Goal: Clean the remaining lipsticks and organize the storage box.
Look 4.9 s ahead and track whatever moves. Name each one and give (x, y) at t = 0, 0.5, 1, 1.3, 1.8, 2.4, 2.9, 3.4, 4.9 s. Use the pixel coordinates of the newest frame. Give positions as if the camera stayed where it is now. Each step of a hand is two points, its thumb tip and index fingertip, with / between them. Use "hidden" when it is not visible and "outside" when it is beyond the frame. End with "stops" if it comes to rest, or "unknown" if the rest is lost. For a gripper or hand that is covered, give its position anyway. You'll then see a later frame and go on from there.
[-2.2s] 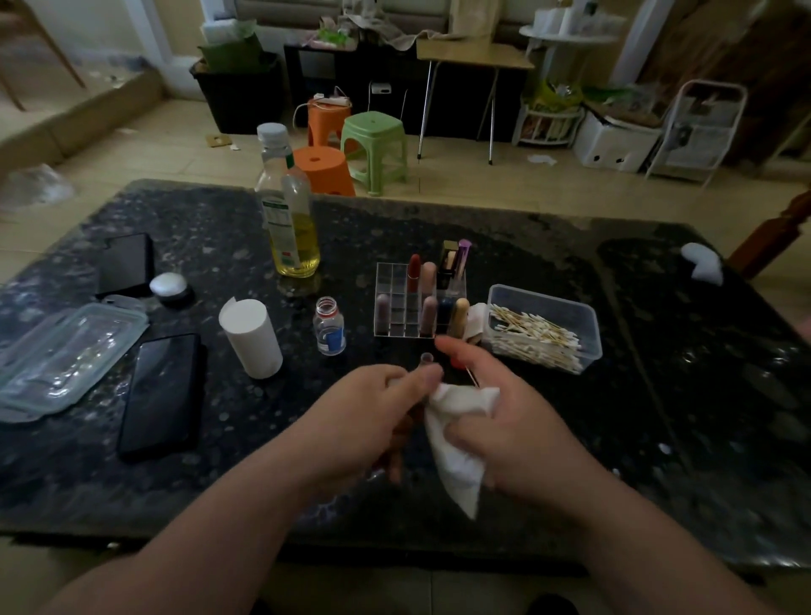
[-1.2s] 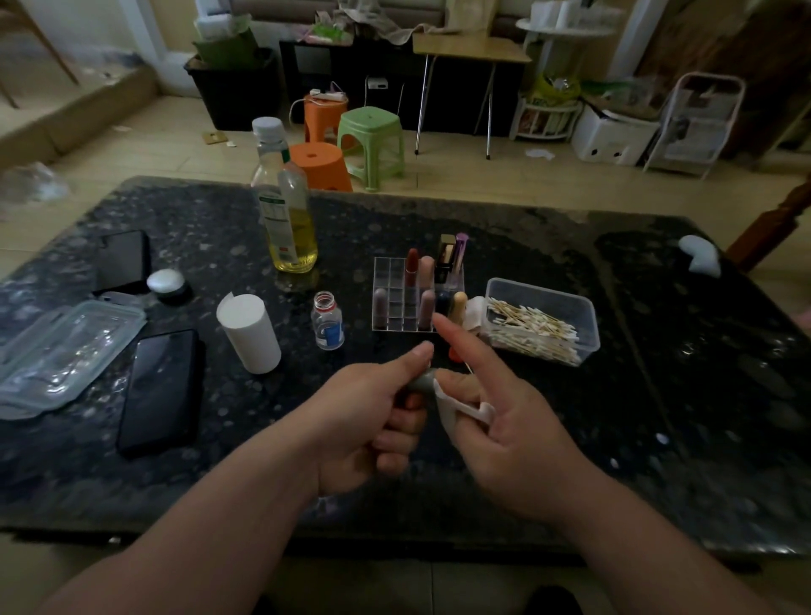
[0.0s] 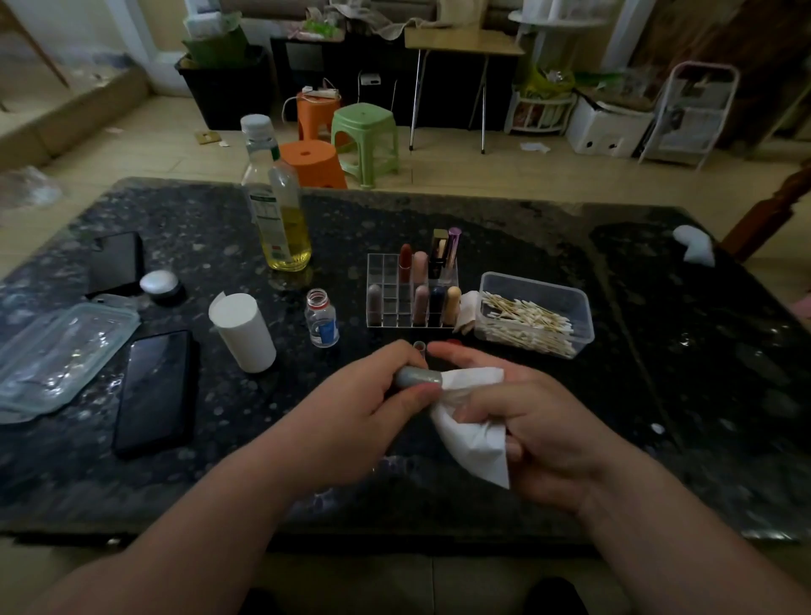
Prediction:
grey lipstick cap: (417, 378) (434, 379) (448, 394) (440, 375) (450, 380) (443, 382) (428, 392) (379, 330) (375, 348)
white tissue: (471, 425) (464, 415) (487, 398) (484, 388) (488, 404) (492, 406) (466, 421) (509, 379) (374, 419)
left hand: (430, 385)/(430, 391) (433, 357)/(443, 401) (457, 361)/(454, 431) (445, 355)/(466, 388) (460, 377)/(452, 406) (456, 400)/(449, 383) (442, 400)/(445, 420) (393, 349)/(403, 325) (380, 369)/(396, 345)
right hand: (448, 423)/(420, 352) (444, 389)/(431, 305) (471, 382)/(454, 297) (465, 378)/(451, 287) (477, 383)/(461, 305) (470, 390)/(455, 321) (447, 397)/(436, 301) (503, 356)/(483, 315) (404, 392)/(416, 357)

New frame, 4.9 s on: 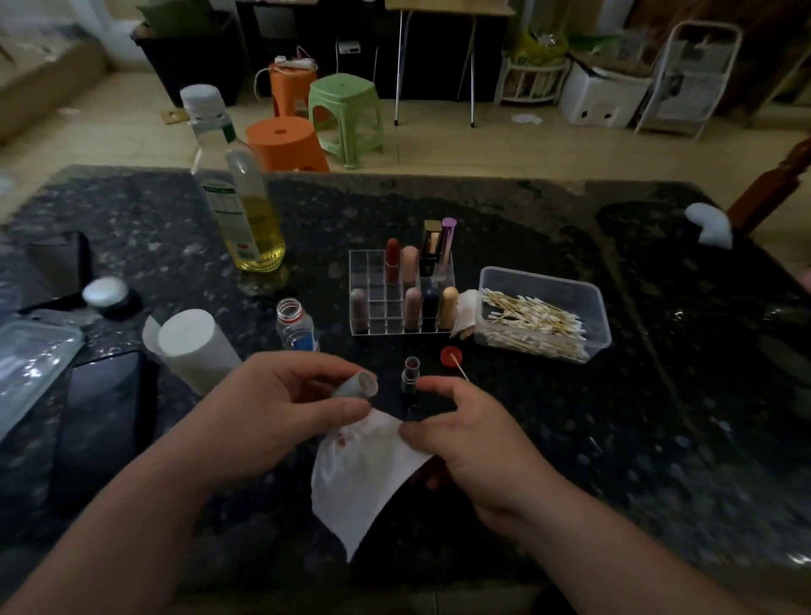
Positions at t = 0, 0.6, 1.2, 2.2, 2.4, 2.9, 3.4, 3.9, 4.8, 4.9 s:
grey lipstick cap: (356, 387) (352, 409) (396, 403) (391, 417) (390, 415) (392, 415) (393, 407) (422, 429) (459, 523) (457, 524)
white tissue: (360, 472) (374, 471) (375, 491) (364, 500) (363, 498) (396, 464) (398, 457) (410, 506) outside outside
cotton swab: (460, 368) (460, 368) (463, 372) (458, 349) (460, 338) (464, 338) (472, 325) (502, 396) (546, 512) (547, 524)
left hand: (365, 414)/(383, 381) (360, 435)/(380, 411) (400, 405)/(413, 418) (402, 426)/(410, 413) (400, 426)/(408, 411) (402, 437)/(396, 409) (400, 424)/(401, 410) (427, 460)/(440, 418) (458, 564)/(484, 518) (456, 568)/(481, 522)
right hand: (396, 429)/(409, 380) (406, 408)/(410, 393) (479, 381)/(478, 387) (454, 343)/(452, 337) (452, 337)/(446, 334) (465, 323)/(461, 340) (477, 312)/(471, 331) (514, 396)/(498, 391) (551, 516)/(532, 512) (551, 532)/(530, 522)

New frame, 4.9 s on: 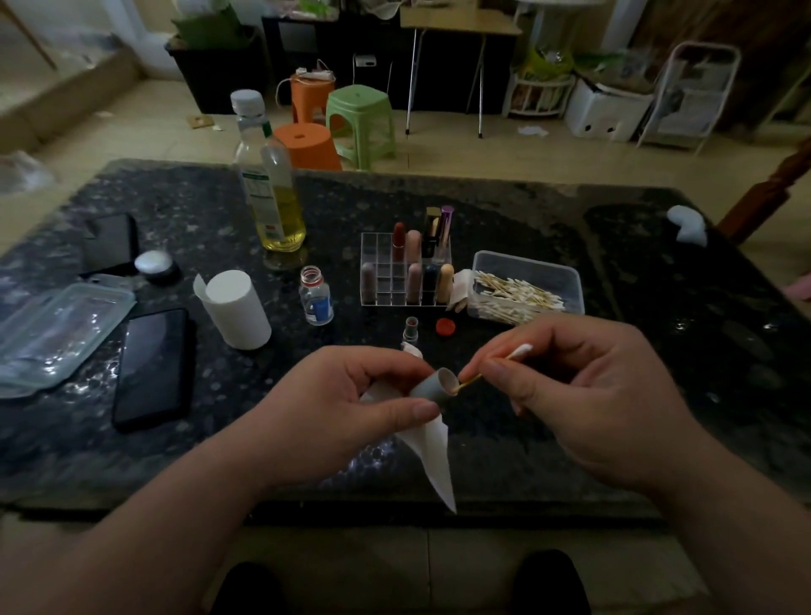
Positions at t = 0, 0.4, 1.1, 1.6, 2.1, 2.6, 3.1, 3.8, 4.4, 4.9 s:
grey lipstick cap: (435, 387) (433, 395) (443, 405) (454, 413) (449, 411) (450, 406) (450, 403) (440, 417) (431, 427) (422, 395)
white tissue: (428, 448) (424, 459) (432, 467) (451, 474) (451, 476) (457, 491) (458, 501) (444, 473) (416, 469) (412, 429)
cotton swab: (490, 369) (477, 368) (490, 380) (505, 392) (501, 394) (499, 382) (495, 369) (549, 314) (466, 319) (456, 329)
left hand: (432, 410)/(452, 389) (430, 418)/(451, 394) (441, 429)/(463, 399) (451, 437)/(472, 407) (449, 433)/(470, 407) (436, 424)/(463, 420) (446, 420)/(465, 409) (436, 451)/(451, 417) (442, 444)/(446, 423) (431, 409)/(432, 395)
right hand: (491, 369)/(480, 368) (476, 365)/(479, 373) (488, 380)/(482, 378) (505, 396)/(505, 399) (499, 401)/(498, 408) (492, 387)/(495, 395) (477, 363)/(490, 369) (562, 310)/(567, 324) (470, 328)/(477, 329) (463, 331)/(462, 336)

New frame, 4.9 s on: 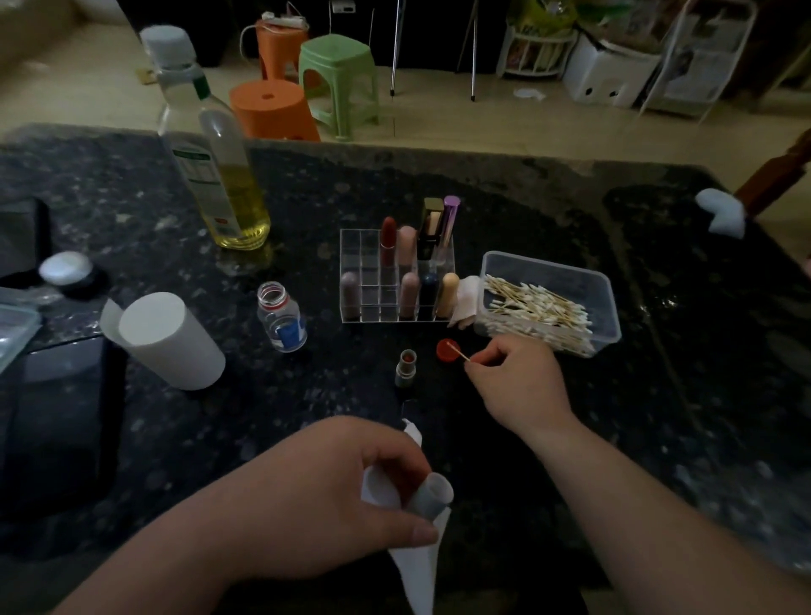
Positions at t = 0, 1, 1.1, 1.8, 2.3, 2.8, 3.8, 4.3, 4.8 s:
grey lipstick cap: (430, 497) (418, 447) (429, 475) (429, 496) (448, 491) (423, 577) (447, 571) (477, 557) (464, 593)
white tissue: (417, 558) (448, 467) (417, 440) (552, 489) (575, 568) outside outside outside outside
left hand: (443, 525)/(443, 496) (431, 491)/(437, 436) (439, 517)/(449, 458) (442, 531)/(454, 505) (424, 515)/(471, 500) (434, 518)/outside (473, 521)/outside (493, 577)/(535, 544) (488, 528)/outside
right hand: (471, 360)/(471, 369) (449, 342)/(445, 372) (447, 362)/(408, 415) (564, 431)/(572, 451) (509, 528)/(541, 552) outside (467, 602)/outside outside outside

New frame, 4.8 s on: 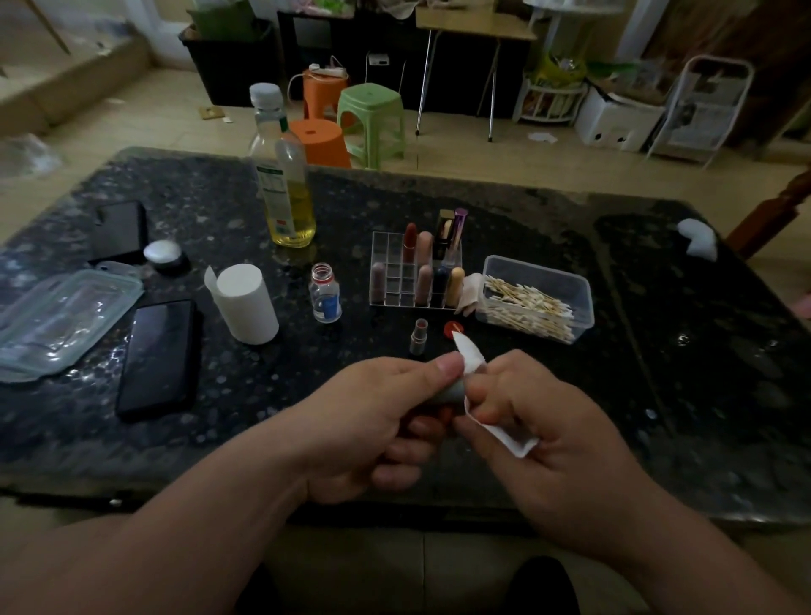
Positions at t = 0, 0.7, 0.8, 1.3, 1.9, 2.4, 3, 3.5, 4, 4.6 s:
grey lipstick cap: (449, 392) (463, 374) (445, 381) (457, 384) (454, 400) (405, 355) (355, 350) (381, 358) hidden hidden
white tissue: (489, 418) (512, 407) (499, 405) (519, 450) (500, 417) (548, 394) (504, 398) (486, 376) (486, 372) (486, 320)
grey lipstick tube: (418, 337) (418, 337) (418, 337) (418, 337) (418, 337) (418, 337) (418, 337) (418, 337) (418, 337) (442, 284)
left hand: (464, 359)/(465, 419) (472, 377)/(454, 390) (448, 326)/(450, 426) (461, 400)/(468, 380) (467, 361)/(461, 430) (414, 381)/(409, 356) (367, 360)/(361, 349) (388, 371)/(383, 348) (429, 349)/(411, 287) (451, 314)/(439, 297)
right hand: (457, 418)/(483, 434) (467, 395)/(495, 408) (458, 407)/(489, 420) (490, 371)/(468, 388) (467, 413)/(488, 428) (541, 337)/(506, 328) (486, 341)/(493, 359) (466, 326)/(472, 341) (488, 326)/(474, 340) (485, 304)/(489, 302)

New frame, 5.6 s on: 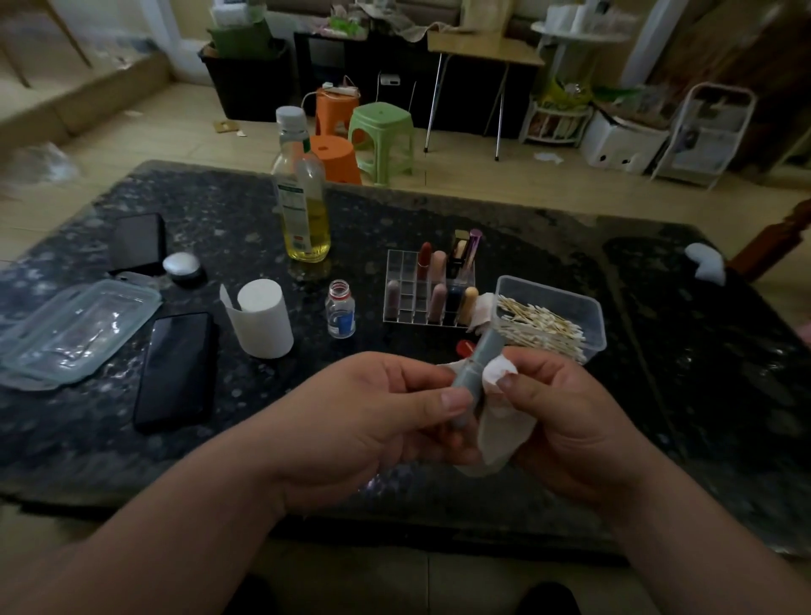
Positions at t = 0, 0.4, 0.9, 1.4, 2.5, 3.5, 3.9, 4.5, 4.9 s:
white tissue: (499, 425) (506, 462) (484, 456) (462, 386) (515, 494) (491, 508) (498, 513) (530, 502) (541, 491)
grey lipstick tube: (474, 372) (477, 382) (464, 382) (477, 391) (493, 432) (457, 424) (469, 436) (494, 433) (509, 424)
left hand: (462, 397)/(483, 409) (481, 426)/(487, 409) (489, 433)/(471, 409) (494, 439)/(485, 415) (488, 456)/(526, 478) (475, 500)/(441, 457) (497, 522)/(469, 461) (511, 500)/(504, 501) (512, 481)/(540, 505)
right hand: (490, 371)/(450, 373) (466, 399)/(460, 395) (492, 401)/(469, 384) (508, 402)/(471, 381) (493, 446)/(455, 432) (512, 433)/(464, 451) (485, 479)/(478, 468) (496, 454)/(480, 435) (519, 441)/(490, 429)

